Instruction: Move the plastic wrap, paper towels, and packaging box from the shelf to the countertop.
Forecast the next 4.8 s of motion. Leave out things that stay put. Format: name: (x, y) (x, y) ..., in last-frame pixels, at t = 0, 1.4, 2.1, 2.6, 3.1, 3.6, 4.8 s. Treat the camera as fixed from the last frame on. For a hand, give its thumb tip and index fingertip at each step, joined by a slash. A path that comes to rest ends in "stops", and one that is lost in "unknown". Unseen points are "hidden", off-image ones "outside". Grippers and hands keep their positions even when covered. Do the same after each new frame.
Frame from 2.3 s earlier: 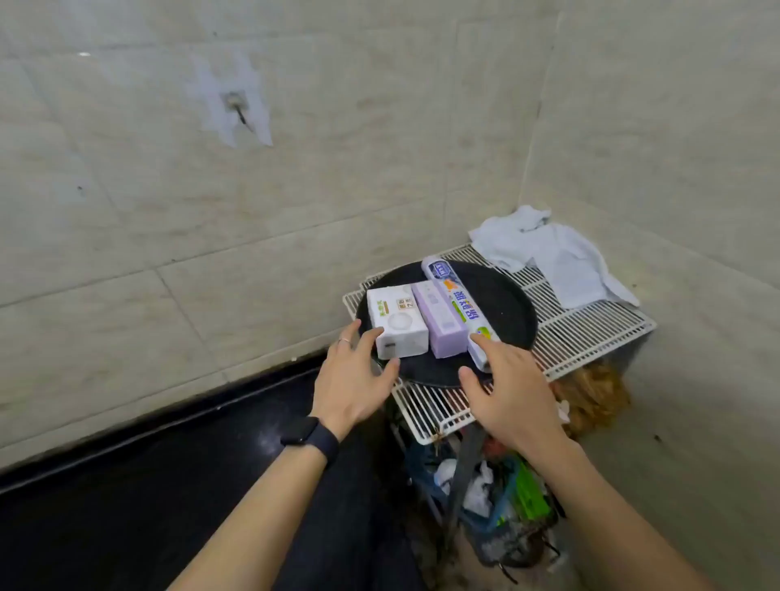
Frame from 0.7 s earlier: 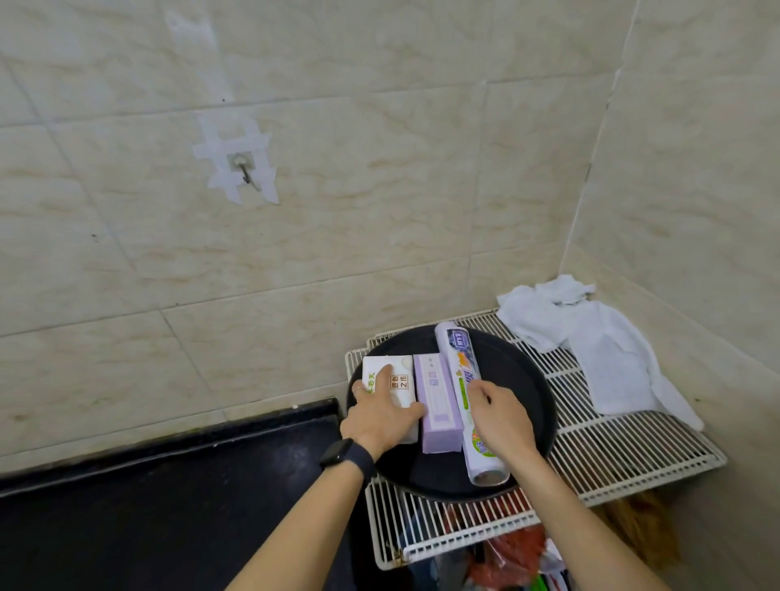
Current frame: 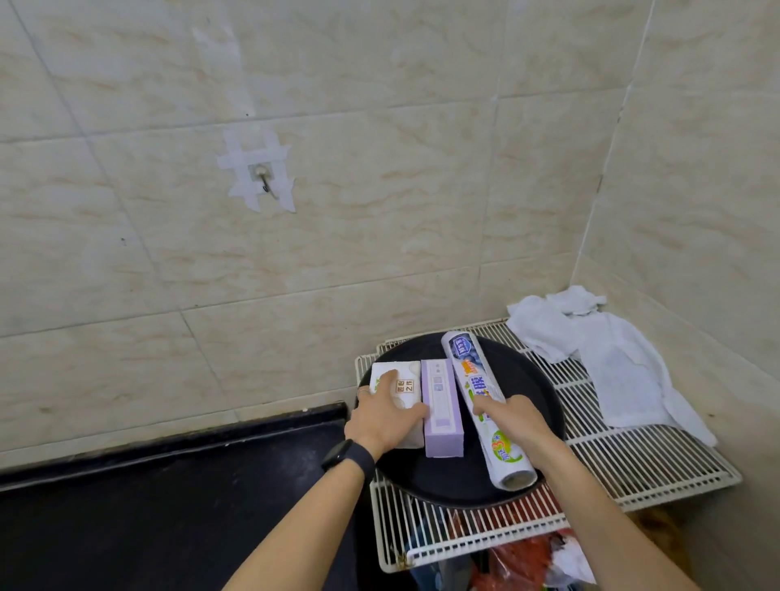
white boxy paper towel pack: (399, 395) outside outside outside stops
purple packaging box: (441, 407) (441, 407) (441, 407) (441, 407) (441, 407) (442, 402) (185, 556)
printed plastic wrap package sleeve: (487, 408) outside outside outside stops
left hand: (429, 406)/(395, 370) outside outside outside (314, 449)/(310, 394) (405, 458)/(402, 420) outside
right hand: (474, 410)/(481, 417) outside outside outside/(147, 577) (362, 428)/(389, 403) (420, 441)/(457, 402) outside/(196, 533)

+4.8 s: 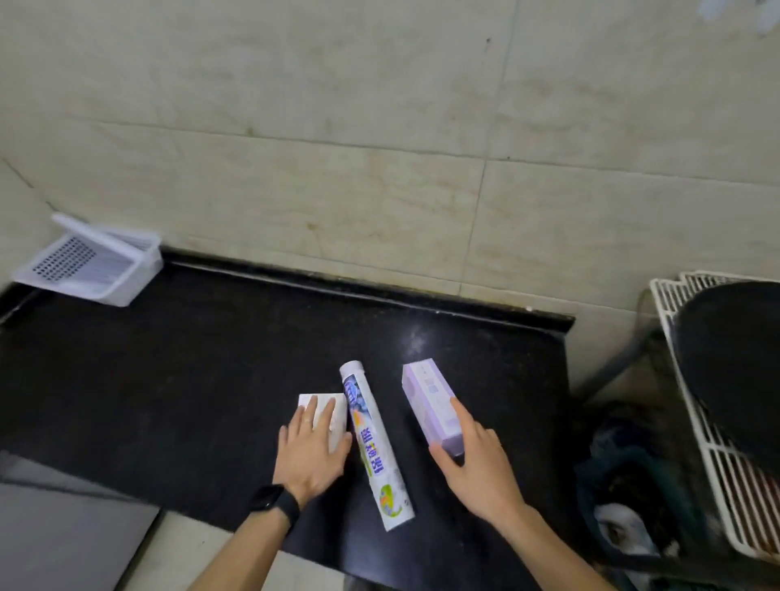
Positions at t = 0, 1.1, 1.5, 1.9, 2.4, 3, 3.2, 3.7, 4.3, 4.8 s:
purple packaging box: (433, 405) (406, 421) (408, 421) (386, 384) (110, 377) outside outside (12, 338) stops
printed plastic wrap package sleeve: (375, 445) (363, 430) (371, 434) (341, 404) (15, 436) outside outside outside outside outside
left hand: (347, 431)/(330, 398) (380, 446)/(362, 404) (392, 445)/(349, 417) (347, 402)/(331, 379) (14, 438)/outside outside outside outside outside (26, 366)/(36, 346)
right hand: (434, 443)/(459, 395) (395, 465)/(428, 415) (402, 463)/(430, 414) (376, 426)/(406, 379) (102, 426)/(125, 364) outside outside outside/(21, 324) outside/(9, 326) (53, 369)/(74, 346)

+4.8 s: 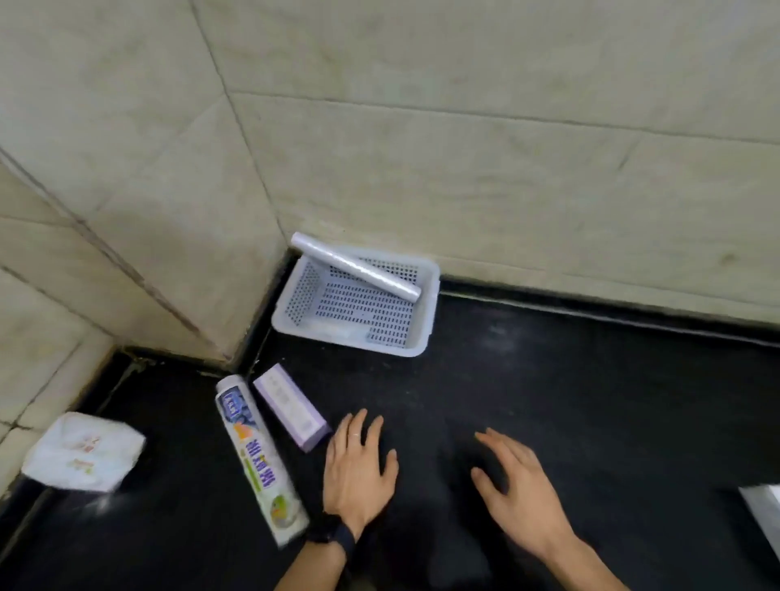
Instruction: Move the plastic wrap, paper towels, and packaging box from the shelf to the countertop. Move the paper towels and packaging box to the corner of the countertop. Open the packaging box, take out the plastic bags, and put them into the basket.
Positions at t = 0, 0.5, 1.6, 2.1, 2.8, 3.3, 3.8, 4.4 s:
white boxy paper towel pack: (767, 512) (767, 512) (484, 465) (198, 491) (161, 511) stops
purple packaging box: (291, 407) (291, 407) (291, 407) (291, 407) (291, 407) (291, 407) (315, 398) (494, 486)
left hand: (393, 457)/(379, 424) (653, 534)/(630, 485) (401, 544)/(379, 502) (179, 589)/(143, 572) outside/(132, 579) (307, 428)/(273, 401) (342, 426)/(299, 395) (460, 530)/(450, 453)
right hand: (475, 472)/(476, 434) outside (513, 529)/(519, 446) (192, 552)/(191, 465) (161, 555)/(155, 482) (395, 463)/(405, 424) (447, 483)/(457, 442) (533, 487)/(531, 458)

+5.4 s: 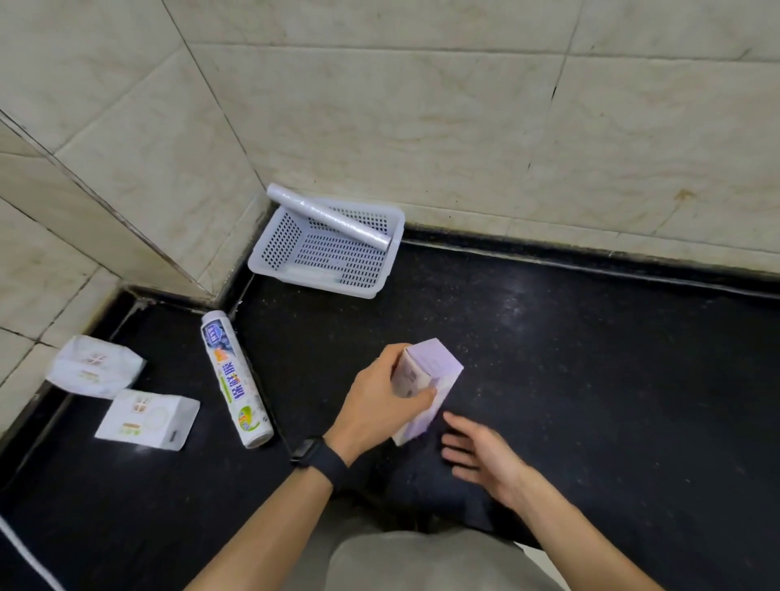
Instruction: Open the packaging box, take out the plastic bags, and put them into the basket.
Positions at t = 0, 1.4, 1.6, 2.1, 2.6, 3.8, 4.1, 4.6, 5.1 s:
purple packaging box: (425, 388) (426, 391) (440, 382) (426, 392) (412, 389) (387, 383) (379, 386) (371, 380) (381, 391)
roll of clear plastic bags: hidden hidden hidden hidden (424, 387) (416, 388) (415, 391) (441, 385) (501, 359)
left hand: (433, 392)/(419, 350) (421, 419)/(414, 365) (431, 415)/(423, 378) (427, 418)/(429, 376) (424, 415)/(409, 351) (408, 414)/(405, 348) (406, 410)/(398, 348) (412, 399)/(407, 341) (421, 423)/(420, 357)
right hand: (442, 415)/(438, 421) (450, 386)/(464, 356) (481, 379)/(474, 366) (449, 376)/(444, 384) (436, 413)/(438, 389) (400, 390)/(406, 382) (414, 390)/(419, 391) (464, 386)/(458, 372) (530, 375)/(526, 364)

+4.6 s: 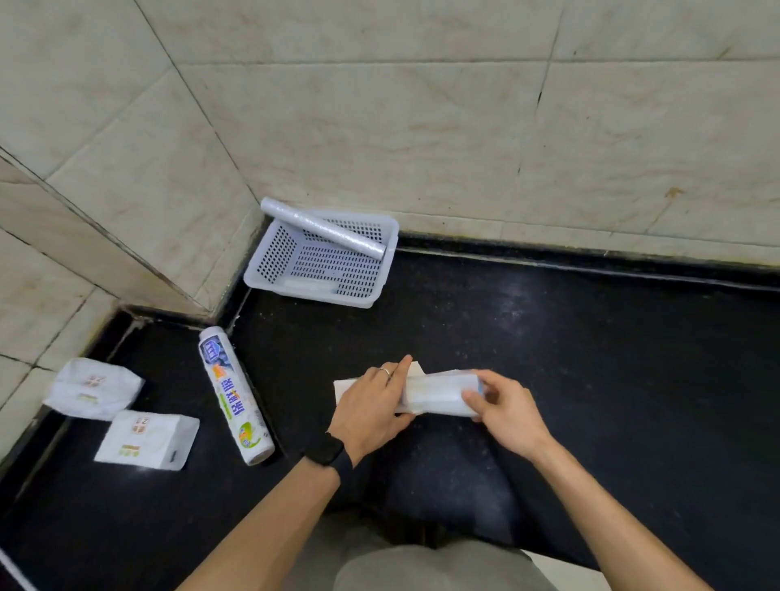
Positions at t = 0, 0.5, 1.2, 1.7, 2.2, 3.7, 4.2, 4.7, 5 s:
roll of clear plastic bags: (441, 392) (500, 364) (377, 355) (313, 303) (311, 277) (327, 281) (345, 269) (347, 264) (347, 272)
left hand: (413, 408)/(405, 350) (423, 432)/(419, 365) (350, 347)/(349, 324) (293, 293)/(292, 278) (293, 263)/(293, 249) (300, 281)/(298, 294) (293, 282)/(304, 279) (297, 282)/(308, 272) (303, 286)/(307, 285)
right hand: (465, 393)/(458, 379) (530, 379)/(526, 368) (405, 368)/(398, 355) (312, 292)/(321, 295) (302, 278)/(324, 287) (341, 298)/(339, 285) (353, 264)/(352, 248) (359, 257)/(354, 244) (359, 266)/(354, 253)

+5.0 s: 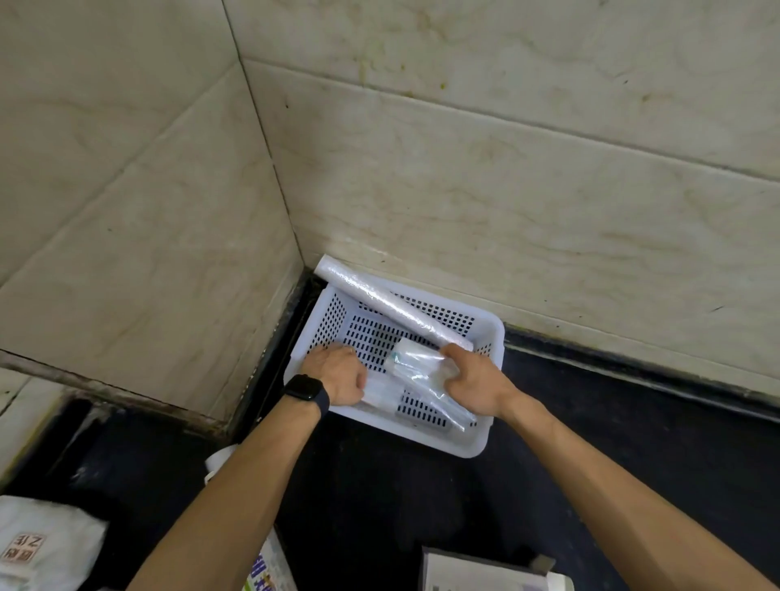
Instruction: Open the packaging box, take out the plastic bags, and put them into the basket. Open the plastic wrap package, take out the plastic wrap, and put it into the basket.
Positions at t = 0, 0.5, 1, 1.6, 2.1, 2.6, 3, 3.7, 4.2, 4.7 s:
printed plastic wrap package sleeve: (266, 568) (266, 568) (266, 568) (266, 568) (262, 583) (263, 552) (281, 573) outside (577, 533) (658, 587)
roll of clear plastic bags: (430, 383) (396, 393) (394, 396) (417, 400) stops
thick white plastic wrap roll: hidden hidden hidden hidden hidden hidden hidden (614, 580) outside outside
left hand: (363, 391)/(364, 386) (345, 370)/(373, 364) (354, 376)/(377, 367) (372, 426)/(376, 397) outside outside outside outside (542, 576)/(525, 518) (728, 549)/(664, 528)
right hand: (456, 384)/(439, 355) (406, 402)/(406, 391) (418, 412)/(400, 371) (435, 443)/(426, 420) outside outside (349, 563)/(356, 547) (708, 540)/(652, 536) outside outside

